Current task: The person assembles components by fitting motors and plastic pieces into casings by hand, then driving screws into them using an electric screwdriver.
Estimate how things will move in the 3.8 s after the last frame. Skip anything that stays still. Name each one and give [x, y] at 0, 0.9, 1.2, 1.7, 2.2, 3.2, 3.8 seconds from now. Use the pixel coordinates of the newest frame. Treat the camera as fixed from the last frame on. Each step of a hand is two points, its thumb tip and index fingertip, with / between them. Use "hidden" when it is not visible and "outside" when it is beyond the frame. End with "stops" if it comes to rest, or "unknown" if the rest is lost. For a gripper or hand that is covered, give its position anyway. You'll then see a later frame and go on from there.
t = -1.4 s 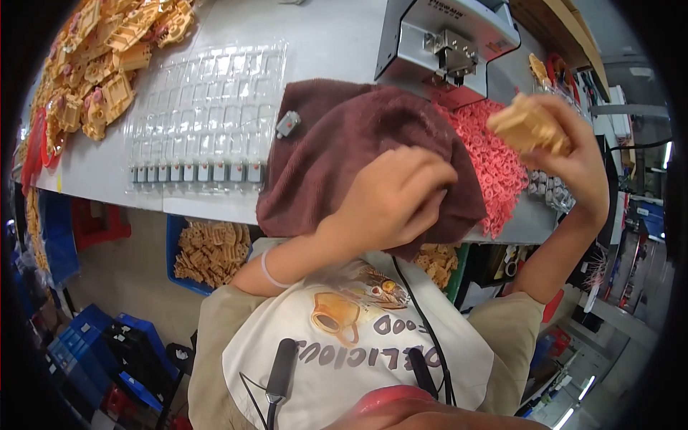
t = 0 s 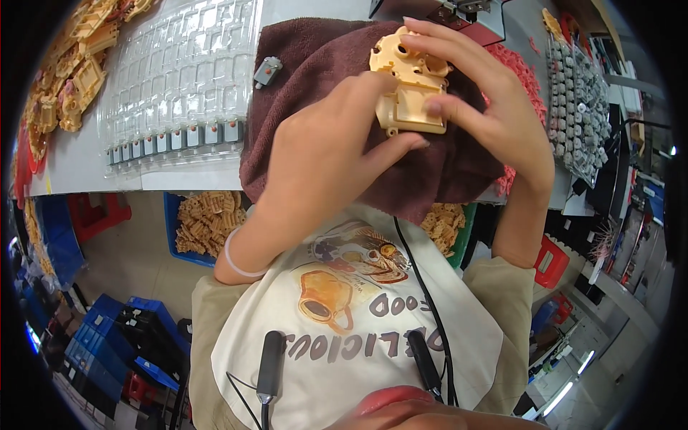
small grey motor: [268, 71] [396, 56] [445, 59] [435, 61] [426, 63] [428, 70] hidden
left hand: [404, 131]/[383, 77] [388, 17]/outside [435, 65]/[455, 53] [415, 56]/[445, 55] [407, 139]/[433, 43] [412, 149]/[438, 52] unknown
right hand: [432, 101]/[409, 45] [504, 128]/[515, 89] [513, 145]/[526, 111] [528, 127]/[533, 102] [520, 97]/[521, 82] [521, 92]/[526, 83] [522, 79]/[524, 75]

